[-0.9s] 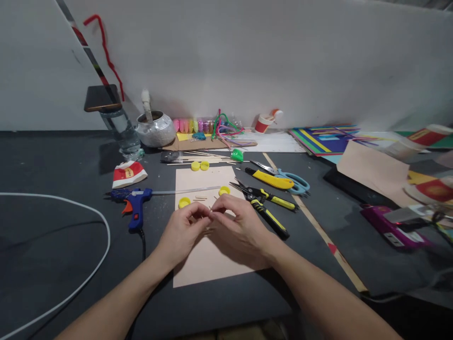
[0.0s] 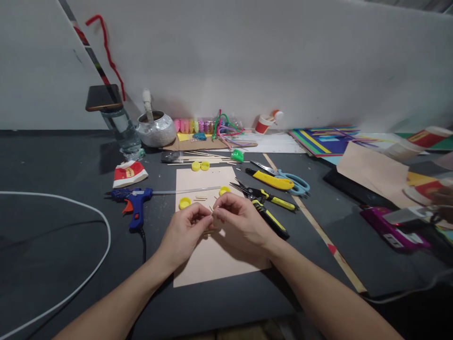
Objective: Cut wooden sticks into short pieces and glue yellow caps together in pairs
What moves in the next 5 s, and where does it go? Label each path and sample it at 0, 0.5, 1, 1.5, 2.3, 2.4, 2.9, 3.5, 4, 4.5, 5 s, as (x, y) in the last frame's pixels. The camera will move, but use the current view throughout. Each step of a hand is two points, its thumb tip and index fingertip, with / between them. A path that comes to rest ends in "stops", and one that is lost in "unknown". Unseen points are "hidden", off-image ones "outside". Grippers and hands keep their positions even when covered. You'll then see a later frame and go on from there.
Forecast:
short wooden stick: hidden hidden hidden hidden hidden hidden hidden hidden (205, 215) (205, 215) (214, 212)
left hand: (214, 217)/(214, 222) (214, 217)/(214, 223) (218, 217)/(219, 223) (219, 221)/(219, 230) (219, 219)/(219, 222) (217, 216)/(216, 218) (206, 205)/(203, 202) (211, 206)/(206, 204) (212, 216)/(207, 199) stops
right hand: (214, 210)/(217, 213) (219, 197)/(222, 206) (215, 205)/(220, 215) (217, 200)/(227, 212) (216, 204)/(221, 214) (220, 197)/(226, 211) (213, 213)/(219, 218) (206, 209)/(216, 218) (208, 207)/(219, 216) (210, 209)/(218, 217) (214, 204)/(219, 214)

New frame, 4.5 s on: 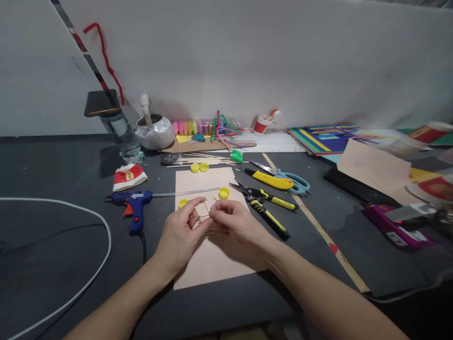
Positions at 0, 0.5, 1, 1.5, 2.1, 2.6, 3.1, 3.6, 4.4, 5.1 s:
yellow and black utility knife: (270, 178) (270, 178) (270, 178) (270, 178) (270, 178) (263, 175) (227, 196) (224, 198) (229, 189) (225, 196)
short wooden stick: (207, 209) (206, 208) (209, 209) (209, 212) (210, 210) (216, 215) hidden hidden (211, 214) (206, 213)
short wooden stick: (205, 216) (213, 213) (221, 210) stops
left hand: (209, 217)/(208, 201) (210, 216)/(207, 199) (214, 217)/(210, 201) (215, 218)/(209, 202) (216, 221)/(213, 199) (220, 220)/(219, 207) (213, 209)/(213, 214) (214, 211)/(212, 220) (213, 212)/(212, 225) (212, 216)/(211, 228)
right hand: (208, 211)/(217, 218) (212, 206)/(217, 215) (271, 178)/(272, 174) (267, 191)/(271, 188) (264, 212)/(264, 189) (266, 181)/(268, 179) (234, 215)/(235, 211) (233, 218)/(236, 218) (235, 205)/(243, 209) (233, 210)/(242, 215)

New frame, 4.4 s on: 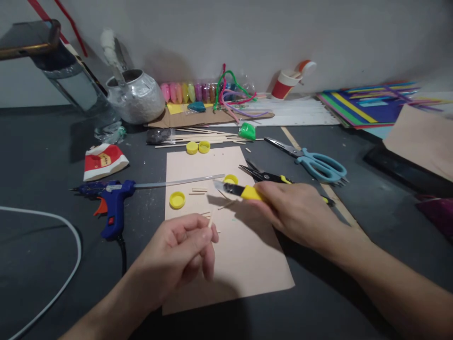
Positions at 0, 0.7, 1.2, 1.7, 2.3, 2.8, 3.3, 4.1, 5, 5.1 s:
yellow and black utility knife: (245, 192) (236, 205) (232, 216) (248, 192) (231, 217) (230, 217) (234, 219) (235, 218) (253, 201) (247, 211)
short wooden stick: (211, 220) (204, 217) (206, 220) (208, 222) hidden hidden (205, 225) (203, 221) (216, 227) (222, 234)
left hand: (214, 220)/(212, 237) (212, 223)/(211, 240) (209, 225)/(210, 244) (211, 225)/(209, 248) (210, 225)/(206, 246) (211, 224)/(203, 245) (208, 220)/(201, 243) (207, 219)/(202, 242) (214, 231)/(203, 261) (220, 237)/(203, 270)
right hand: (248, 206)/(257, 207) (244, 212)/(255, 216) (241, 229)/(250, 230) (251, 207)/(262, 210) (241, 220)/(254, 223) (237, 229)/(249, 232) (238, 227)/(253, 230) (239, 224)/(255, 227) (241, 212)/(252, 218) (237, 222)/(243, 227)

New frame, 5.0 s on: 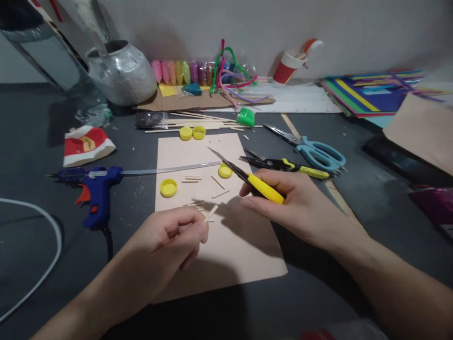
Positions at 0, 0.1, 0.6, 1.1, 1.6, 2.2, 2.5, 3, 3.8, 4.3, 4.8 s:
yellow and black utility knife: (252, 181) (244, 190) (236, 210) (238, 203) (241, 192) (245, 184) (235, 197) (239, 198) (241, 189) (250, 196) (243, 194)
short wooden stick: (210, 214) (217, 221) (222, 233) (222, 214) (222, 217) (233, 226) (217, 213) (204, 201) (229, 221) (219, 210) (213, 212)
left hand: (208, 218)/(196, 249) (214, 225)/(196, 258) (216, 232)/(207, 257) (227, 221)/(225, 227) (228, 225)/(220, 235) (239, 232)/(228, 261) (220, 222)/(207, 255) (201, 207)/(195, 235) (229, 225)/(228, 256) (212, 221)/(203, 250) (218, 214)/(221, 215)
right hand: (238, 199)/(249, 205) (233, 209)/(239, 215) (230, 237)/(242, 241) (223, 233)/(238, 235) (221, 225)/(231, 226) (222, 212)/(240, 218) (231, 209)/(238, 208) (234, 206)/(240, 213) (231, 205)/(240, 213) (235, 212)/(237, 218) (224, 215)/(235, 219)

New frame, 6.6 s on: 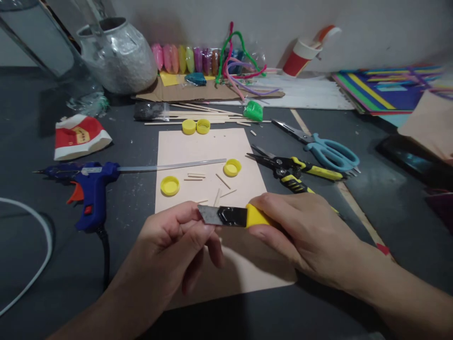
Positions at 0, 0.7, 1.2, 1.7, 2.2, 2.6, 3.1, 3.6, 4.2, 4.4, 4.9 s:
yellow and black utility knife: (248, 216) (245, 208) (241, 218) (242, 217) (242, 214) (240, 211) (254, 195) (247, 194) (248, 196) (252, 201) (275, 201)
short wooden stick: hidden hidden hidden hidden (209, 225) (208, 214) (208, 204) hidden hidden hidden hidden
short wooden stick: (228, 193) (228, 193) (228, 193) (228, 193) (228, 193) (228, 193) (228, 193) (228, 193) (223, 204) (243, 222) (268, 244)
left hand: (217, 223)/(215, 248) (214, 210)/(203, 231) (213, 221)/(209, 234) (210, 221)/(206, 234) (213, 217)/(201, 234) (213, 211)/(207, 241) (202, 206)/(195, 208) (209, 203)/(203, 208) (211, 209)/(208, 214) (238, 226)/(227, 224) (256, 243)/(250, 263)
right hand: (249, 225)/(258, 224) (246, 213)/(261, 216) (242, 223)/(257, 229) (241, 224)/(260, 229) (241, 221)/(261, 227) (238, 214)/(252, 226) (242, 206)/(267, 215) (238, 205)/(265, 213) (239, 206)/(260, 212) (248, 217)/(245, 219) (257, 226)/(268, 230)

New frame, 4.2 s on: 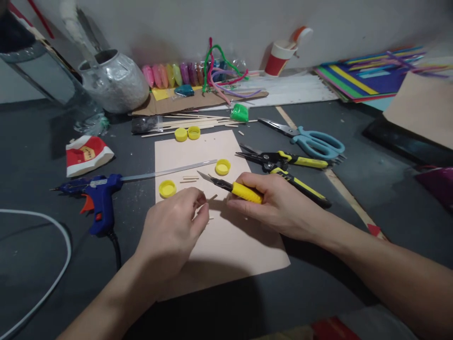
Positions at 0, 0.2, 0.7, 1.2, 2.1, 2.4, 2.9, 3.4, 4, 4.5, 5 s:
yellow and black utility knife: (234, 190) (236, 193) (251, 190) (262, 179) (260, 187) (258, 186) (240, 217) (239, 215) (236, 211) (249, 201) (254, 204)
short wooden stick: (212, 199) (224, 211) (236, 223) (238, 216) (235, 215) (238, 220) hidden hidden hidden (206, 199) (236, 229)
left hand: (204, 205)/(203, 211) (225, 216)/(217, 217) (238, 227)/(235, 246) (230, 227)/(229, 236) (222, 218)/(224, 240) (231, 227)/(236, 255) (217, 216)/(218, 234) (215, 216)/(215, 231) (213, 209)/(210, 228) (208, 204)/(206, 232) (221, 224)/(205, 256)
right hand: (227, 200)/(246, 203) (233, 208)/(231, 210) (237, 213)/(246, 215) (245, 207)/(249, 205) (240, 213)/(249, 213) (241, 210)/(250, 213) (247, 220)/(253, 223) (248, 218)/(255, 224) (244, 218)/(252, 224) (244, 208)/(249, 231) (236, 223)/(248, 232)

